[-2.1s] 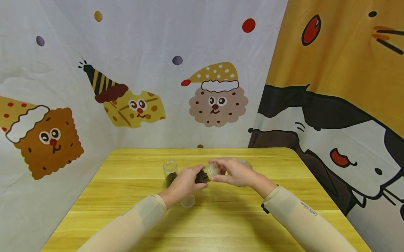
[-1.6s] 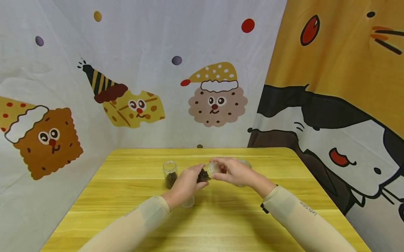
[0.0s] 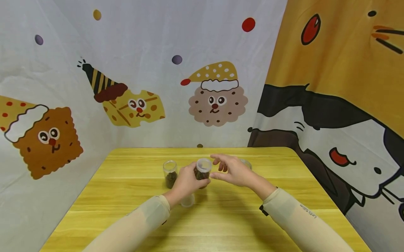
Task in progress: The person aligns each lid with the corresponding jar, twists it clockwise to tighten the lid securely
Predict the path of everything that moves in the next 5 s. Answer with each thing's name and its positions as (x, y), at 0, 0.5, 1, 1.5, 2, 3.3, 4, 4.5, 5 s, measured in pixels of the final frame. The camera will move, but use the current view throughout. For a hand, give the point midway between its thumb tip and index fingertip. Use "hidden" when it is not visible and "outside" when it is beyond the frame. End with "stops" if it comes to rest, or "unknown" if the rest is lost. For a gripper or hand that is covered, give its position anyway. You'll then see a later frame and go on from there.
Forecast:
clear jar with dark contents: (202, 173) (206, 172) (207, 169) (207, 170) (209, 168) (213, 164) stops
translucent round plastic lid: (204, 165) (207, 163) (207, 161) (207, 161) (210, 160) (214, 154) stops
left hand: (208, 174) (211, 173) (212, 169) (212, 169) (214, 167) (212, 162) (178, 191) (168, 180) (170, 178)
right hand: (211, 166) (218, 167) (224, 170) (227, 174) (227, 176) (225, 183) (218, 183) (195, 193) (185, 199)

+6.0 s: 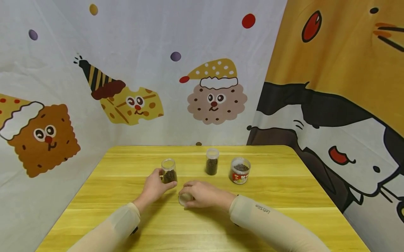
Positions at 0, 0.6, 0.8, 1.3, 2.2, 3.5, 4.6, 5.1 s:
clear jar with dark contents: (169, 172) (169, 172) (169, 172) (169, 172) (167, 161) (193, 169) (196, 175) (197, 176)
translucent round plastic lid: (185, 198) (185, 199) (185, 199) (185, 198) (193, 182) (206, 160) (208, 169) (209, 171)
left hand: (170, 177) (170, 177) (171, 177) (171, 176) (173, 163) (196, 171) (199, 176) (201, 177)

